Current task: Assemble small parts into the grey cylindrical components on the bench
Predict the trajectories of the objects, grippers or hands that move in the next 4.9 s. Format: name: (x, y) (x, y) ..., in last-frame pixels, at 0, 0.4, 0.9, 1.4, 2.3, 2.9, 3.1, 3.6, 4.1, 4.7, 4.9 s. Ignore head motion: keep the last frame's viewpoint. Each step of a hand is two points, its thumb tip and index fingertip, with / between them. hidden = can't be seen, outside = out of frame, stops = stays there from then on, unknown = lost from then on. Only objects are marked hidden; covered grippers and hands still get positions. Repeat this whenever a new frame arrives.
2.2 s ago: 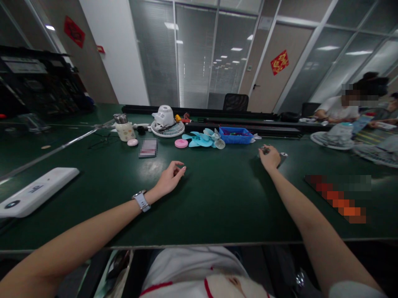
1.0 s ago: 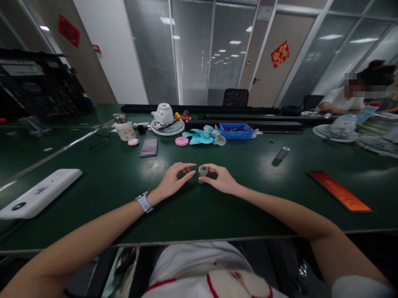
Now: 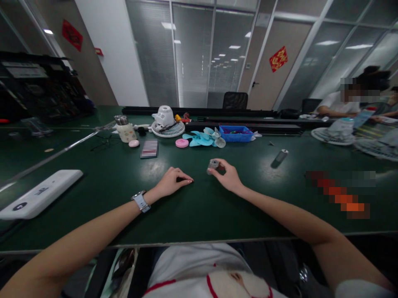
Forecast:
grey metal cylinder: (213, 166) (265, 149) (262, 151) (262, 151) (262, 151) (263, 150) (264, 150) (264, 150) (206, 168) (196, 181) (196, 181)
left hand: (192, 182)/(193, 180) (190, 174)/(191, 172) (183, 167)/(183, 166) (184, 168)/(184, 166) (186, 168)/(185, 167) (187, 170)/(185, 167) (187, 170)/(186, 168) (187, 170)/(186, 168) (193, 174)/(194, 167) (192, 171)/(194, 171) (189, 176)/(190, 176)
right hand: (211, 168)/(212, 160) (258, 147)/(263, 145) (215, 167)/(212, 155) (210, 172)/(201, 170) (266, 144)/(264, 141) (261, 147)/(264, 143) (261, 147)/(264, 143) (258, 150)/(267, 147) (205, 173)/(207, 163) (192, 192)/(193, 178) (192, 191)/(194, 178)

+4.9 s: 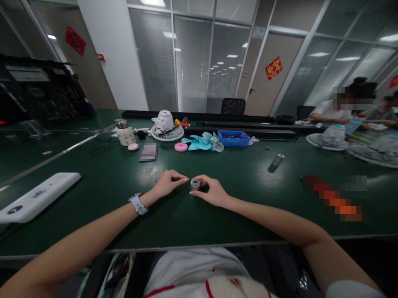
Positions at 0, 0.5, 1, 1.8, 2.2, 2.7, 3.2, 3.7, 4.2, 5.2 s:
grey metal cylinder: (195, 185) (259, 154) (260, 155) (260, 157) (260, 157) (260, 157) (260, 157) (262, 155) (215, 163) (199, 183)
left hand: (188, 180)/(189, 180) (189, 183)/(189, 178) (182, 170)/(183, 171) (181, 171)/(182, 170) (181, 172)/(183, 171) (181, 172)/(183, 171) (182, 173)/(183, 172) (183, 173)/(183, 172) (191, 177)/(192, 169) (189, 177)/(191, 177)
right hand: (191, 195)/(193, 182) (252, 152)/(257, 149) (241, 153)/(247, 144) (225, 158)/(219, 156) (264, 151)/(260, 149) (265, 148)/(261, 147) (263, 150)/(260, 148) (257, 154)/(265, 148) (213, 168)/(215, 161) (194, 192)/(196, 181)

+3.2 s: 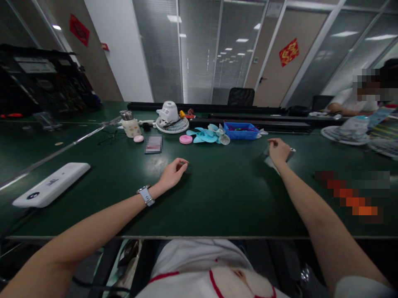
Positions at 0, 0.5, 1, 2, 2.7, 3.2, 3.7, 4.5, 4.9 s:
grey metal cylinder: (267, 151) (271, 148) (221, 156) (203, 176) (268, 152) stops
left hand: (187, 165)/(188, 164) (188, 166)/(188, 164) (195, 169)/(196, 162) (194, 170)/(195, 169) (195, 172)/(196, 168) (188, 163)/(185, 157) stops
right hand: (272, 143)/(269, 141) (265, 147)/(274, 141) (218, 161)/(220, 154) (198, 185)/(201, 174) (262, 151)/(269, 148) (201, 185)/(192, 177) (236, 156)/(226, 152) (273, 146)/(266, 140) (269, 146)/(267, 141)

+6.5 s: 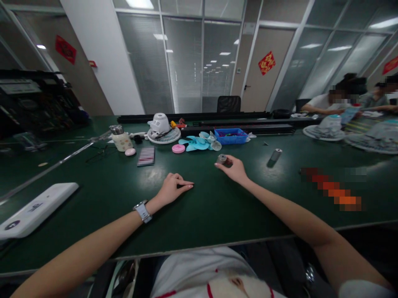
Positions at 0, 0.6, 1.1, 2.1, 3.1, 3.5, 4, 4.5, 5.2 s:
grey metal cylinder: (221, 160) (253, 152) (253, 152) (253, 152) (254, 149) (240, 153) (199, 188) (202, 183) (252, 152)
left hand: (191, 186)/(192, 183) (180, 172)/(181, 168) (177, 174)/(180, 169) (179, 174)/(181, 171) (180, 175)/(181, 171) (187, 177)/(187, 171) (198, 184)/(200, 182) (189, 182)/(190, 181) (180, 172)/(180, 169)
right hand: (217, 164)/(220, 158) (247, 150)/(258, 142) (195, 192)/(186, 188) (256, 146)/(254, 143) (249, 150)/(256, 143) (234, 155)/(237, 150) (195, 198)/(194, 184) (199, 190)/(199, 178) (246, 150)/(257, 142)

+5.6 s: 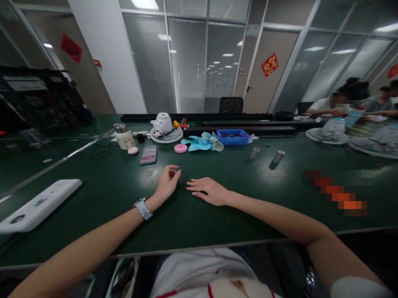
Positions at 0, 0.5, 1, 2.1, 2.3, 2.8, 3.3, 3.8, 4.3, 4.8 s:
grey metal cylinder: (254, 154) (254, 154) (254, 154) (254, 154) (255, 153) (258, 152) (201, 183) (200, 186) (240, 152) (255, 155)
left hand: (179, 171)/(177, 168) (181, 172)/(179, 169) (182, 173)/(180, 169) (182, 174)/(180, 170) (182, 174)/(178, 167) (173, 167)/(164, 163) (195, 182)/(198, 174) (196, 176)/(197, 175) (192, 187)/(193, 186) (184, 175)/(185, 169)
right hand: (194, 195)/(186, 190) (239, 150)/(236, 147) (256, 147)/(254, 144) (249, 156)/(258, 145) (249, 155)/(257, 151) (252, 152)/(256, 153) (198, 189)/(199, 181) (196, 196)/(198, 186) (235, 155)/(238, 151) (251, 153)/(263, 146)

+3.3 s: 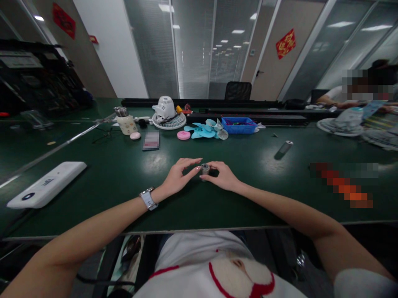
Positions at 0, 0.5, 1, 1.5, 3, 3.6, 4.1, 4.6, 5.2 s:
grey metal cylinder: (205, 170) (203, 173) (246, 140) (261, 144) stops
left hand: (199, 169)/(202, 161) (199, 163)/(201, 162) (195, 174)/(196, 173) (187, 162)/(189, 156) stops
right hand: (201, 176)/(202, 168) (199, 182)/(201, 173) (241, 143)/(244, 140) (257, 142)/(271, 135) (266, 137)/(266, 132) (265, 137)/(267, 134) (264, 135)/(268, 134) (265, 139)/(262, 138) (257, 143)/(266, 142)

